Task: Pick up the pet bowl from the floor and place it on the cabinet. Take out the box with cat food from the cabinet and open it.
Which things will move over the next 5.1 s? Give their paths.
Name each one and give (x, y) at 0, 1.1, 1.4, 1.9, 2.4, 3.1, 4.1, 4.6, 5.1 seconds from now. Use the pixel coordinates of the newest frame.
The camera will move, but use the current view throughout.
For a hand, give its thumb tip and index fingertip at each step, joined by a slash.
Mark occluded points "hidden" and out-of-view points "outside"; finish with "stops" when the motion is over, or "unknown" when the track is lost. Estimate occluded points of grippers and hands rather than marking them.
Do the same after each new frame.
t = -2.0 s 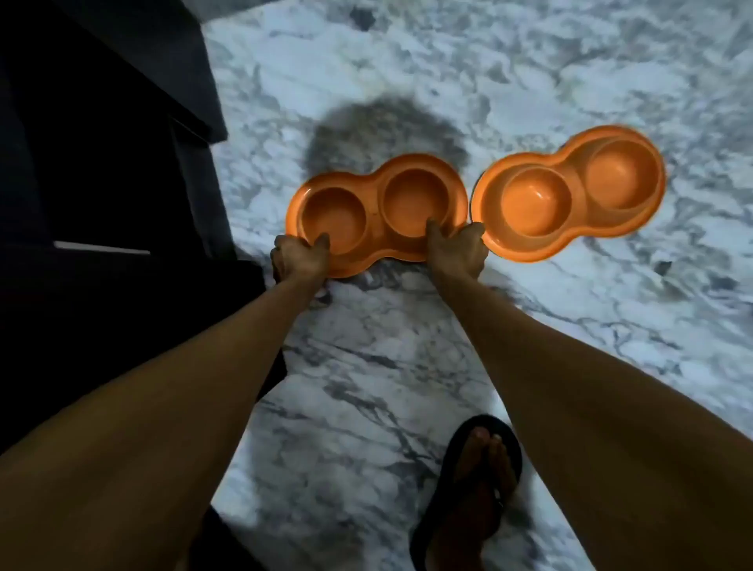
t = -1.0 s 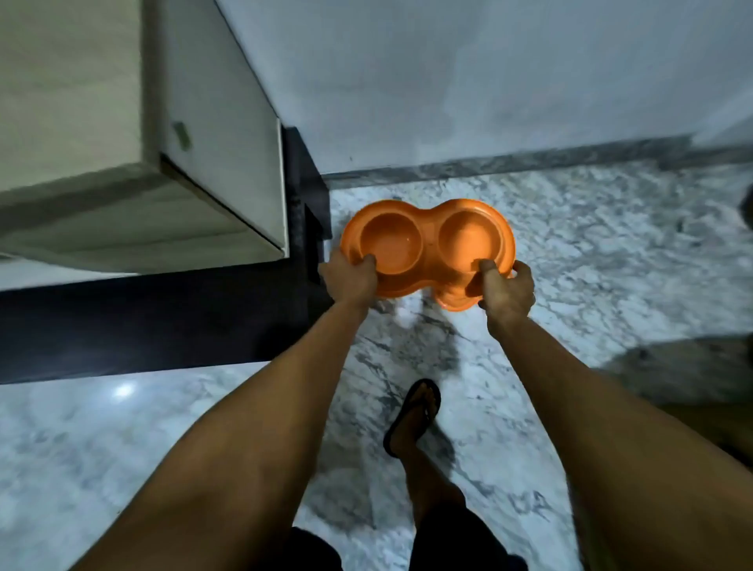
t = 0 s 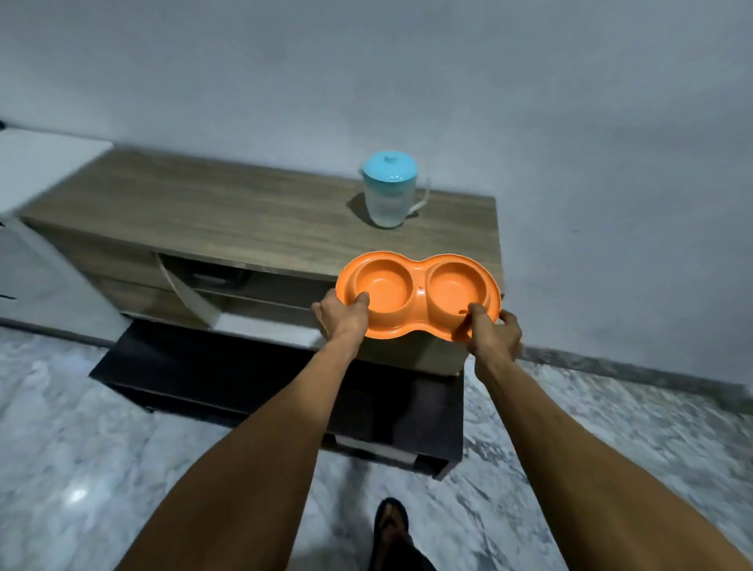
orange double pet bowl: (419, 294) (307, 215) stops
clear plastic cat food box: (220, 278) (220, 278) (220, 278) (220, 278) (220, 278) (220, 278) (144, 310) (151, 228) (197, 196)
blue-rimmed box lid with sticker: hidden hidden hidden hidden hidden (215, 267) (136, 294) (142, 210) (190, 181)
left hand: (364, 292)/(350, 297) (271, 203)/(264, 216) (273, 206)/(262, 219) (230, 194)/(220, 214) (149, 259)/(156, 271) (195, 274)/(197, 277) (109, 300)/(119, 304) (120, 215)/(126, 230) (169, 190)/(175, 194)
right hand: (472, 300)/(489, 307) (341, 214)/(354, 230) (340, 213)/(352, 230) (319, 219)/(336, 236) (259, 277)/(263, 285) (243, 278)/(248, 278) (174, 302)/(180, 299) (183, 219)/(189, 218) (219, 191)/(221, 188)

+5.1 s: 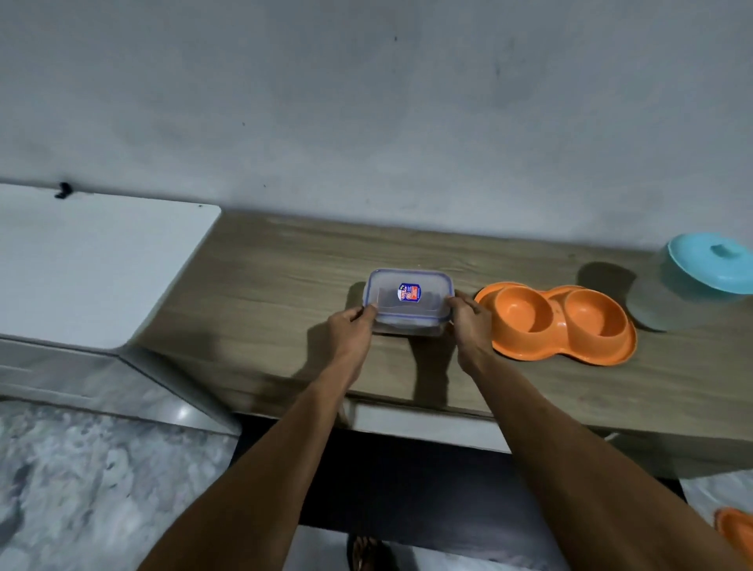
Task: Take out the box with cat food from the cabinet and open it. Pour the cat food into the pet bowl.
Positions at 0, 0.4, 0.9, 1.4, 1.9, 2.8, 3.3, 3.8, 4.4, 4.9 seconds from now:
blue-rimmed box lid with sticker: (408, 293) (405, 294) (407, 297) (407, 296) (406, 295) (407, 297) (402, 283) (414, 236) (412, 261) (411, 261)
left hand: (375, 305)/(379, 309) (373, 306)/(372, 308) (359, 261)/(358, 283) (362, 259)/(359, 276) (401, 311)/(381, 314) (396, 312)/(380, 304) (383, 292)/(385, 306) (368, 301)/(370, 302) (370, 302)/(374, 305) (366, 303)/(372, 315)
right hand: (446, 303)/(439, 293) (442, 304)/(433, 297) (450, 271)/(441, 292) (453, 275)/(450, 293) (390, 260)/(404, 269) (439, 265)/(454, 278) (436, 277)/(443, 271) (444, 236)/(447, 230) (443, 260)/(451, 262) (438, 303)/(439, 308)

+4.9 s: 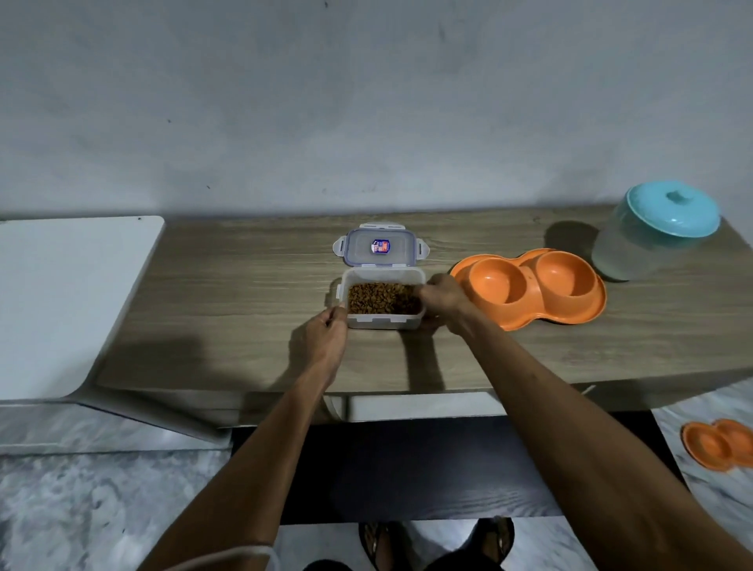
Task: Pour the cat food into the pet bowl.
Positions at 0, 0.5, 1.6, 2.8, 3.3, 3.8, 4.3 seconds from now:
clear plastic cat food box: (384, 298) (485, 247) (577, 237) (570, 240) (567, 242) (570, 235) (485, 209)
left hand: (341, 302)/(350, 312) (420, 266)/(426, 283) (495, 322)/(460, 281) stops
right hand: (416, 289)/(417, 294) (516, 240)/(522, 245) (572, 245)/(608, 240) (564, 252)/(597, 241) (564, 252)/(597, 241) (600, 234)/(596, 237) (517, 205)/(519, 209)

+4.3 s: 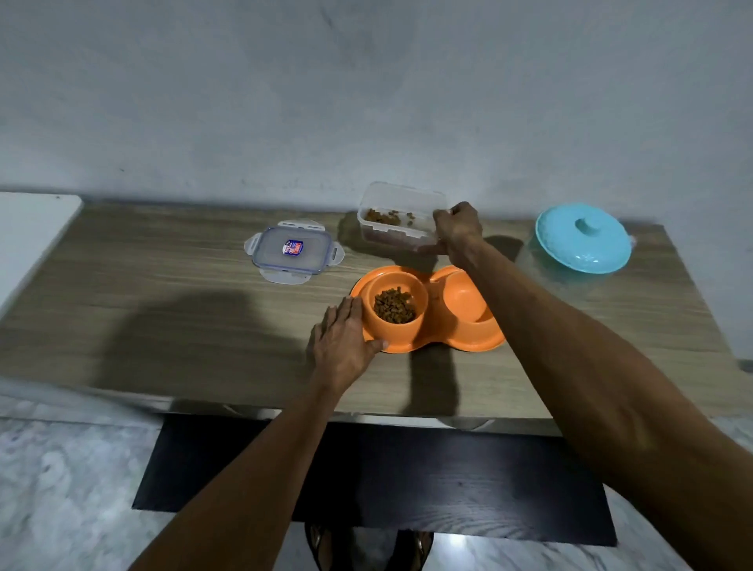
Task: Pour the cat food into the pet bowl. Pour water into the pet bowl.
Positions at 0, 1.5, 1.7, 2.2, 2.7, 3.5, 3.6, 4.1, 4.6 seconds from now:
clear plastic cat food box: (402, 217) (383, 232) stops
water pitcher with blue lid: (575, 250) (562, 254) (561, 253) (552, 255) (545, 259) (559, 254) (560, 254) (563, 256) (566, 257)
left hand: (387, 340)/(357, 293) (476, 325)/(437, 279) stops
right hand: (436, 215)/(443, 218) (631, 210)/(611, 223) (622, 220)/(611, 234) (618, 217)/(605, 236) (604, 205)/(597, 234) (618, 195)/(614, 227) stops

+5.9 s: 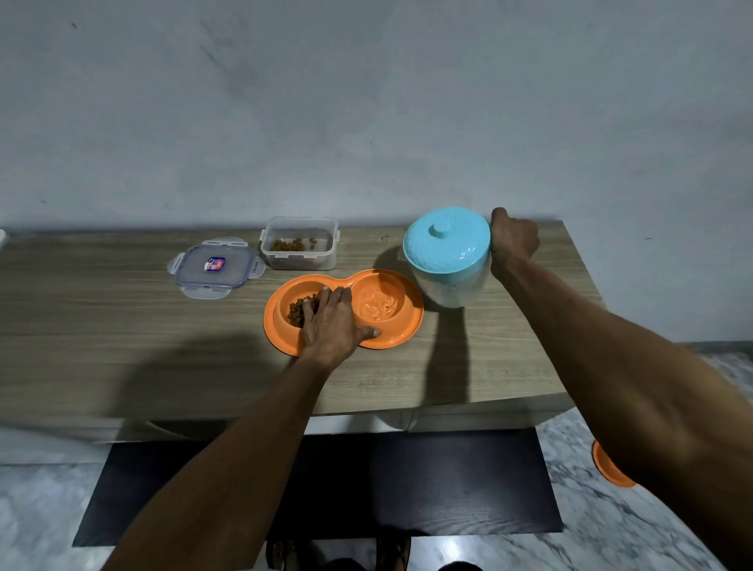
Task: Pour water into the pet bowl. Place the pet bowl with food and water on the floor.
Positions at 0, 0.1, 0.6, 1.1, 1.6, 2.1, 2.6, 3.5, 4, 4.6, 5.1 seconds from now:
orange double pet bowl: (344, 311) (344, 311) (344, 311) (344, 311) (341, 311) (354, 334) (522, 409) outside outside (593, 408) (559, 421)
left hand: (379, 327)/(346, 284) (379, 326)/(347, 284) (379, 324)/(346, 285) (343, 304)/(307, 279) (291, 302)/(276, 324) (306, 321)/(291, 335) (461, 381)/(428, 384) outside (738, 377)/(709, 389) (561, 404)/(547, 405) (532, 418)/(531, 424)
right hand: (497, 216)/(492, 232) (500, 221)/(497, 234) (508, 228)/(503, 237) (525, 274)/(527, 282) (392, 301)/(418, 314) (412, 336)/(431, 352) (607, 434)/(628, 451) outside outside (617, 414)/(627, 422) (582, 424)/(585, 430)

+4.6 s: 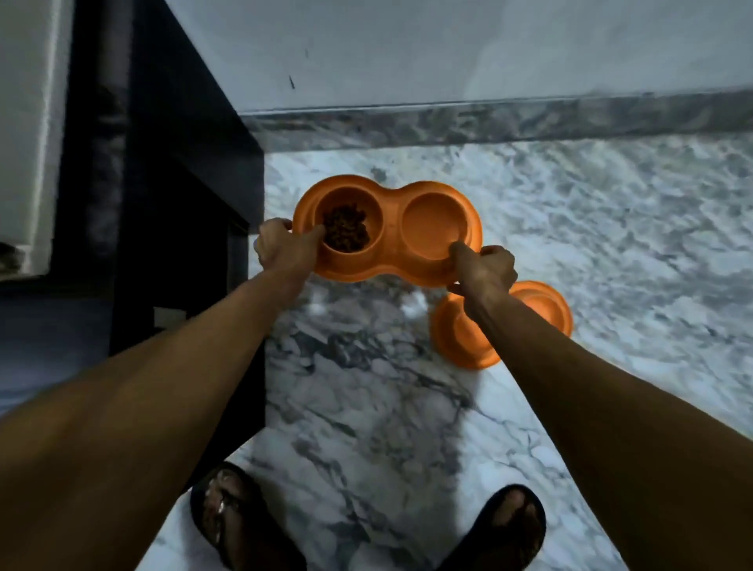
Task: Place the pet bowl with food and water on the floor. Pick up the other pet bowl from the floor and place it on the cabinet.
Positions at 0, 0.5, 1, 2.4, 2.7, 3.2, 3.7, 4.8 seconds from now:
orange double pet bowl: (387, 230) (367, 265) (367, 271) (364, 277) (364, 277) (364, 277) (364, 277) hidden
orange double pet bowl: (504, 324) (504, 324) (504, 324) (699, 234) hidden hidden hidden hidden
left hand: (323, 223)/(301, 229) (320, 260)/(311, 272) (322, 269)/(312, 280) (544, 244)/(504, 239) unknown
right hand: (449, 242)/(467, 257) (417, 269)/(429, 279) (414, 277)/(428, 284) outside unknown

